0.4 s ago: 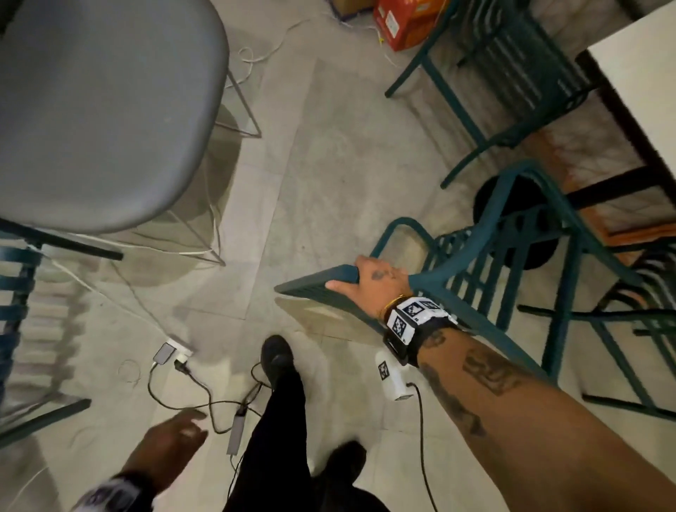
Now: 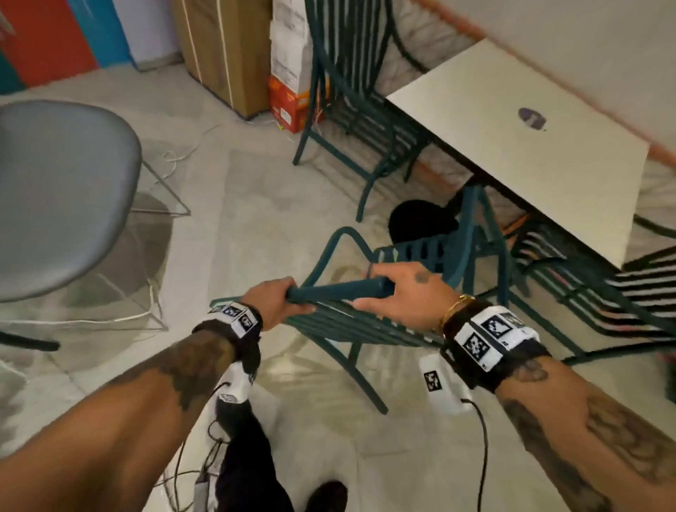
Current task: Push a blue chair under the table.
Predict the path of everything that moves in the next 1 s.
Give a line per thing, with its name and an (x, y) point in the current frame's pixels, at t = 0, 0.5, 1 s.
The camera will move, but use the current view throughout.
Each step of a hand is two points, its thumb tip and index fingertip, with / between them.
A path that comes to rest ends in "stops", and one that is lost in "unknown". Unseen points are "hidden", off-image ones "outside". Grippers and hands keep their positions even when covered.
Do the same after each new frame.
blue-green slatted armchair: (396, 296) (486, 351) (445, 306)
left hand: (313, 317)/(296, 301) (443, 350)/(422, 324) (402, 311)/(389, 286)
right hand: (350, 302)/(369, 301) (521, 373)/(520, 350) (515, 383)/(510, 375)

